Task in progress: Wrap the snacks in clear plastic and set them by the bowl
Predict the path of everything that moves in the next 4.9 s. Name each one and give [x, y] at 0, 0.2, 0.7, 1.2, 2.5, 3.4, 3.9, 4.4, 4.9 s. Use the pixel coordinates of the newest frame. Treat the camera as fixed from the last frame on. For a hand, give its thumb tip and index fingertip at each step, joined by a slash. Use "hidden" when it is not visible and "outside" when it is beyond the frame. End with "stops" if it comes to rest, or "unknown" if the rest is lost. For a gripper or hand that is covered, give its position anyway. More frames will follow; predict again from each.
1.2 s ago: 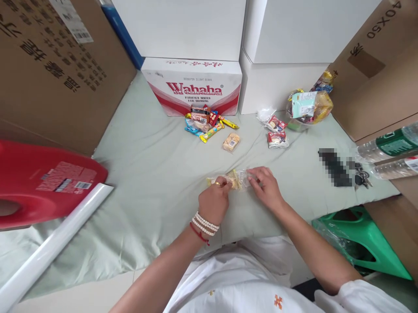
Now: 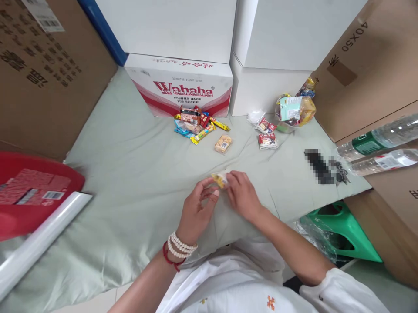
yellow snack in clear plastic wrap: [219, 181] [243, 157] [248, 140] stops
clear plastic sheet: hidden hidden hidden hidden [210, 190] [212, 191] [218, 198] [220, 194] [229, 214]
clear plastic sheet: [255, 117] [255, 117] [255, 117] [255, 116] [230, 125] stops
left hand: [217, 190]/[213, 181] [204, 194]/[200, 187] [191, 206]/[189, 201] [191, 208]/[194, 206] [204, 194]/[204, 195] [201, 197]/[198, 199] [203, 203]/[199, 203] [191, 200]/[184, 199] [222, 239]/[221, 242]
right hand: [227, 186]/[222, 176] [250, 154]/[244, 149] [255, 128]/[252, 126] [252, 122]/[263, 112] [213, 190]/[213, 189] [225, 190]/[229, 191] [239, 201]/[241, 191] [256, 193]/[257, 191] [232, 196]/[231, 198]

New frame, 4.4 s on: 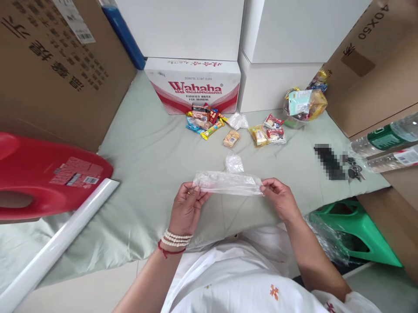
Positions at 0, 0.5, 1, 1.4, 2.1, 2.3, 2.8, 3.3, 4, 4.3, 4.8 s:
clear plastic sheet: [227, 183] [237, 202] [228, 199] [229, 203] [228, 195] [232, 195] [233, 194] [228, 199] [209, 195] [205, 196] [203, 197]
small folded clear plastic sheet: [234, 163] [234, 163] [234, 163] [234, 163] [234, 163] [234, 163] [234, 163] [234, 163] [246, 117] stops
left hand: [201, 187]/[195, 187] [229, 223]/[227, 225] [232, 203]/[230, 199] [224, 195]/[224, 199] [216, 188]/[216, 195] [220, 189]/[220, 196] [216, 186]/[219, 193] [210, 196]/[208, 196] [198, 195]/[204, 203] [200, 194]/[208, 199] [196, 199]/[182, 181]
right hand: [262, 185]/[263, 183] [238, 184]/[237, 188] [227, 192]/[229, 194] [237, 195]/[238, 197] [247, 208]/[250, 204] [243, 217]/[242, 204] [249, 196]/[249, 200] [277, 179]/[274, 176] [242, 117]/[245, 116] [216, 187]/[219, 184] [227, 181]/[228, 184]

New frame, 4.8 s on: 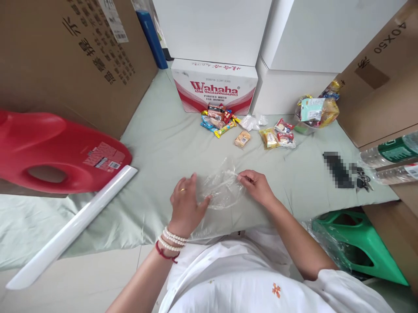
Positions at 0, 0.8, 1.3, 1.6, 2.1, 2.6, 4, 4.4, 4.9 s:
clear plastic sheet: [220, 187] [230, 179] [229, 180] [226, 182] stops
orange cracker packet: [242, 139] [242, 139] [242, 139] [242, 139] [246, 131] [224, 175] stops
blue biscuit packet: [208, 123] [208, 123] [208, 123] [208, 123] [208, 123] [208, 123] [208, 123] [207, 122] [238, 147]
left hand: [207, 192]/[195, 174] [205, 171]/[197, 164] [216, 184]/[212, 169] [214, 183]/[210, 168] [214, 184]/[210, 169] [208, 181]/[204, 167] [193, 210]/[202, 203] [192, 208]/[202, 202] [190, 207]/[198, 207]
right hand: [238, 177]/[237, 181] [262, 174]/[262, 175] [251, 161]/[250, 163] [266, 151]/[261, 149] [248, 140]/[243, 129] [226, 183]/[221, 169] [227, 137]/[226, 141] [212, 123]/[213, 123] [243, 141]/[252, 143]

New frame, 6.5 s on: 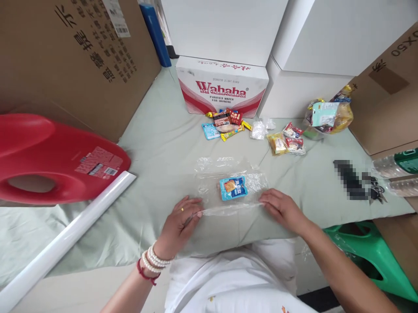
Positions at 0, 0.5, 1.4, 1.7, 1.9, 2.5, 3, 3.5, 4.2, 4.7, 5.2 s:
clear plastic sheet: [231, 190] [223, 184] [230, 178] [232, 179] [231, 179] [228, 184] [227, 185] [231, 187] [243, 180] [240, 180] [237, 179]
blue biscuit packet: [233, 188] [233, 188] [236, 182] [236, 182] [236, 183] [235, 183] [233, 185] [231, 185] [241, 183] [240, 180] [240, 178]
left hand: [198, 213]/[203, 214] [180, 183]/[179, 175] [229, 190]/[239, 180] [229, 189]/[236, 181] [229, 189]/[237, 181] [229, 190]/[235, 183] [185, 168]/[190, 170] [219, 189]/[211, 194] [236, 188]/[241, 184] [234, 194]/[240, 190] [222, 186]/[223, 183]
right hand: [264, 203]/[257, 204] [251, 178]/[250, 182] [229, 164]/[227, 156] [233, 156]/[231, 154] [231, 163]/[230, 153] [239, 183]/[239, 186] [242, 196]/[238, 198] [241, 197]/[234, 198] [251, 176]/[253, 166] [233, 174]/[231, 177] [221, 199]/[220, 182]

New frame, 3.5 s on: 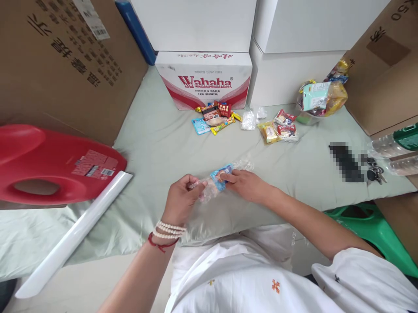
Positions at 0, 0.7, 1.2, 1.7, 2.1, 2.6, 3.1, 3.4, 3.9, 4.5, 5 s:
clear plastic sheet: [222, 178] [235, 171] [231, 171] [228, 171] [280, 155] [289, 144] stops
orange cracker packet: hidden hidden hidden hidden [280, 154] [289, 143] stops
blue biscuit packet: [223, 177] [232, 174] [231, 171] [230, 169] [279, 158] [286, 148] stops
clear plastic sheet: [248, 120] [248, 120] [248, 120] [248, 120] [248, 120] [248, 120] [247, 116] [239, 137] [209, 173] [212, 191] [220, 198]
crumpled clear plastic wad: hidden hidden hidden hidden hidden hidden hidden hidden [247, 181] [248, 121] [249, 122]
left hand: [207, 181]/[201, 187] [227, 179]/[232, 175] [225, 185]/[231, 181] [211, 178]/[213, 175] [185, 196]/[184, 192] unknown
right hand: [232, 187]/[227, 189] [242, 167]/[244, 157] [223, 166]/[222, 169] [213, 191]/[212, 175] [284, 152]/[286, 147] [302, 139]/[302, 135] [248, 122]/[248, 120] [245, 143]/[241, 145] [248, 183]/[245, 182] [253, 128]/[251, 118] [233, 193]/[235, 195]

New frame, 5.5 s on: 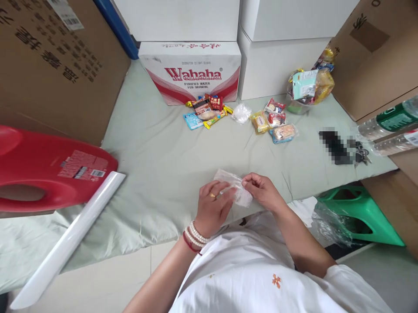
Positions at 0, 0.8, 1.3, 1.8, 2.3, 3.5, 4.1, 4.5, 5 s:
clear plastic sheet: [233, 187] [231, 178] [208, 178] [223, 179] [218, 183] [239, 193] [242, 180] [246, 159] [217, 160]
left hand: [229, 198]/[232, 193] [205, 182]/[204, 182] [175, 176]/[170, 179] [222, 182]/[219, 188] [206, 183]/[205, 185] [228, 193]/[235, 191] [235, 174]/[233, 178] [197, 167]/[197, 173] [214, 150]/[212, 157]
right hand: [242, 181]/[242, 185] [261, 176]/[260, 176] [242, 177]/[238, 179] [228, 209]/[223, 211] [238, 178]/[235, 180] [237, 177]/[242, 177] [238, 178]/[242, 175] [257, 159]/[259, 158] [235, 165]/[230, 164]

